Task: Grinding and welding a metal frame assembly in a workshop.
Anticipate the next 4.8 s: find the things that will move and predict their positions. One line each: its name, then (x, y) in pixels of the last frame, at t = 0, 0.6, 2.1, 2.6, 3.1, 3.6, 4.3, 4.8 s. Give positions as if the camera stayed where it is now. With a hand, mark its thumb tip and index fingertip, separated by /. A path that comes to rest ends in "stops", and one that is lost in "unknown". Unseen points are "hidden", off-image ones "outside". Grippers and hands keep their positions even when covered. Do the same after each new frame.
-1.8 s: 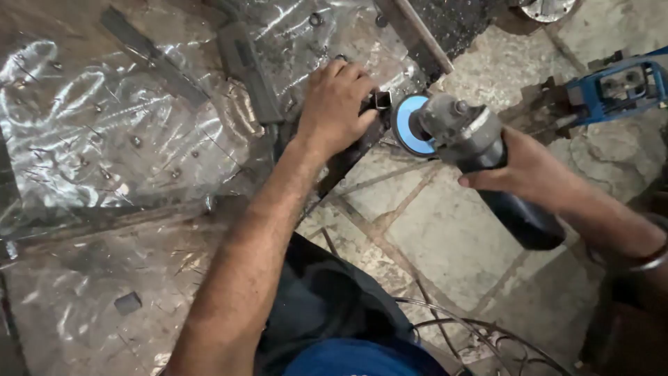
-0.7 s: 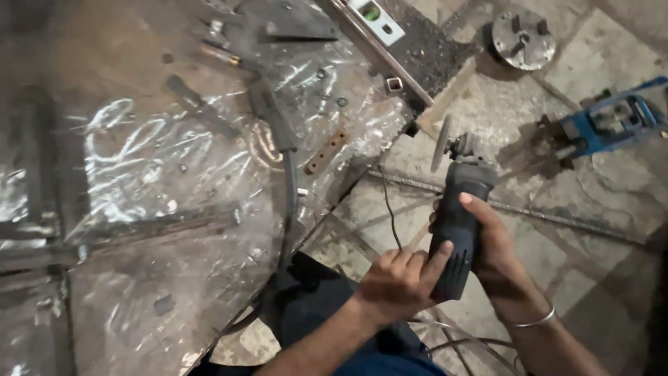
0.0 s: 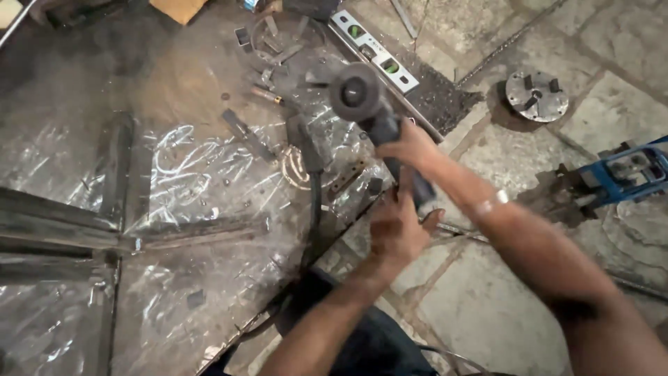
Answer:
black angle grinder: (382, 127) (360, 134) stops
short square steel tube piece: (397, 121) (395, 114) outside outside outside outside outside outside
left hand: (440, 213)/(396, 167) (313, 276)/(289, 244) outside/(8, 354) outside outside outside outside outside
right hand: (377, 152)/(393, 129) (386, 117)/(399, 113) (60, 365)/(22, 333) (41, 344)/(19, 315) outside outside (75, 276)/(59, 247) (58, 283)/(42, 252)

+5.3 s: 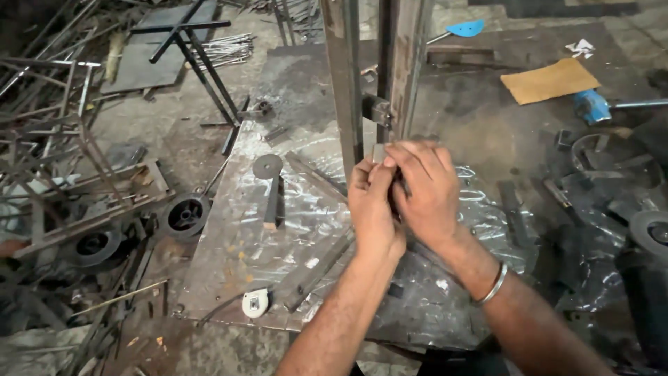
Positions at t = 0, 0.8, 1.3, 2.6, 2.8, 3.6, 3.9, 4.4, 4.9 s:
short square steel tube piece: (381, 154) (361, 130) (363, 130) (377, 123) (376, 122) (378, 121) (375, 118) stops
left hand: (387, 165)/(381, 157) (366, 147)/(372, 134) (360, 147)/(370, 129) (382, 133)/(362, 112) (382, 132)/(362, 111) (388, 135)/(364, 105) (382, 127)/(363, 109) (380, 129)/(361, 113) (380, 129)/(361, 114)
right hand: (395, 172)/(393, 145) (373, 145)/(365, 125) (368, 138)/(367, 116) (382, 114)/(388, 113) (382, 111)/(385, 106) (386, 126)/(381, 105) (388, 126)/(385, 101) (388, 121)/(383, 106) (398, 159)/(421, 133)

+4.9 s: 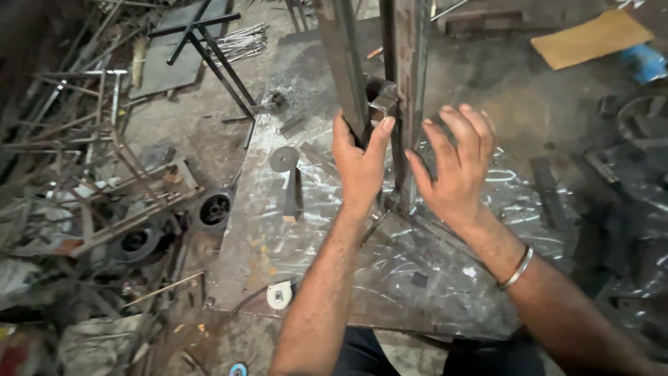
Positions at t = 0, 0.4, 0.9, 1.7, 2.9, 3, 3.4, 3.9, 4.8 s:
short square steel tube piece: (382, 107) (379, 108) (378, 113) (384, 108) hidden hidden hidden (397, 104) (387, 109)
flat steel bar tool with cross pin: (548, 193) (548, 193) (548, 193) (548, 193) (548, 193) (548, 193) (549, 198) (493, 219) (417, 159)
left hand: (387, 122)/(366, 107) (382, 125)/(360, 106) (384, 125)/(367, 111) (390, 122)/(369, 112) (358, 99)/(348, 80) (358, 100)/(344, 80) (346, 105)/(362, 105) (391, 115)/(380, 90) (383, 120)/(372, 100)
right hand: (409, 153)/(432, 123) (385, 111)/(385, 103) (389, 116)/(392, 104) (396, 135)/(409, 101) (462, 257)/(475, 243) (463, 255)/(480, 238) (541, 219)/(546, 221) (452, 229)/(454, 226) (398, 180)/(398, 180)

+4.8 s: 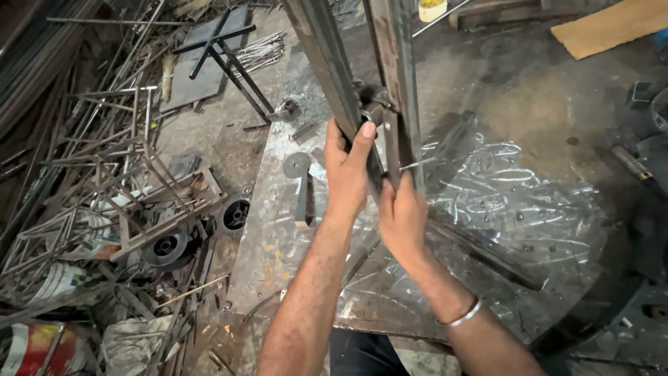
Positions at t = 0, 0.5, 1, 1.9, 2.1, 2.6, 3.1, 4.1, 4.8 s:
flat steel bar tool with cross pin: (392, 167) (421, 188) (410, 179) (416, 183) (401, 169) (388, 166) (379, 168) (375, 167) (384, 161)
left hand: (369, 126)/(359, 107) (367, 125)/(355, 101) (351, 128)/(355, 110) (333, 121)/(347, 111) (332, 123)/(350, 115) (363, 122)/(352, 118) (340, 119)/(356, 121) (347, 117)/(352, 112) (359, 120)/(349, 103)
right hand: (395, 184)/(398, 182) (394, 188)/(398, 187) (388, 187)/(392, 183) (387, 188)/(389, 182) (383, 184)/(386, 181) (379, 185)/(387, 177) (377, 186)/(380, 189) (374, 184)/(376, 186) (383, 201)/(386, 200)

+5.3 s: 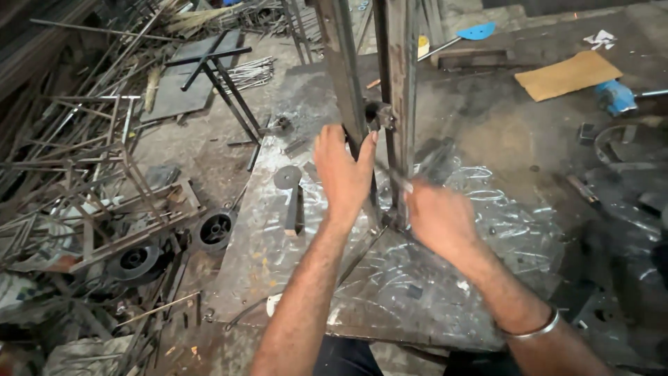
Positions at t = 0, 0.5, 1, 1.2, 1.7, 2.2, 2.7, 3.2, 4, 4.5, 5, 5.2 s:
flat steel bar tool with cross pin: (399, 180) (402, 180) (403, 171) (400, 172) (416, 215) (399, 168) (403, 139) (404, 162) (406, 160) (408, 157) (407, 148) (409, 141)
left hand: (374, 136)/(350, 136) (374, 139)/(347, 123) (376, 139)/(350, 125) (376, 138)/(349, 123) (366, 138)/(351, 121) (355, 133)/(335, 106) (354, 133)/(337, 108) (360, 129)/(346, 104) (378, 121)/(349, 112) (380, 121)/(350, 109) (380, 118)/(351, 113) (379, 121)/(350, 114)
right hand: (408, 194)/(418, 193) (415, 196)/(423, 192) (409, 189)/(417, 184) (410, 200)/(419, 198) (434, 225)/(442, 222) (413, 181)/(426, 173) (415, 156)/(431, 148) (415, 166)/(425, 153) (419, 164)/(433, 150) (419, 166)/(433, 153) (421, 166)/(434, 155) (421, 159)/(437, 148)

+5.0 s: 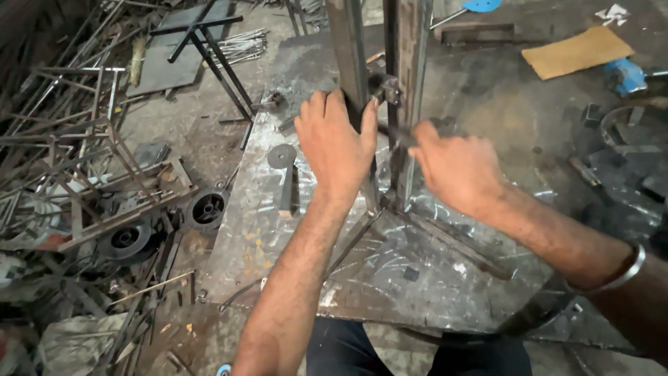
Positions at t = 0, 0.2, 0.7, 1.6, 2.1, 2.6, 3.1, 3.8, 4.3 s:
flat steel bar tool with cross pin: (402, 136) (404, 129) (404, 129) (403, 152) (402, 149) (403, 142) (430, 177) (371, 148) (387, 153)
left hand: (374, 104)/(344, 98) (373, 107)/(343, 99) (374, 109)/(342, 99) (346, 130)/(326, 123) (344, 138)/(335, 126) (347, 136)/(345, 121) (343, 120)/(333, 92) (328, 95)/(349, 104) (326, 95)/(347, 102)
right hand: (416, 156)/(429, 144) (416, 148)/(433, 137) (418, 148)/(432, 136) (424, 166)/(439, 154) (423, 155)/(437, 148) (421, 152)/(435, 140) (440, 206)/(450, 191) (365, 176)/(377, 164) (363, 175)/(374, 163)

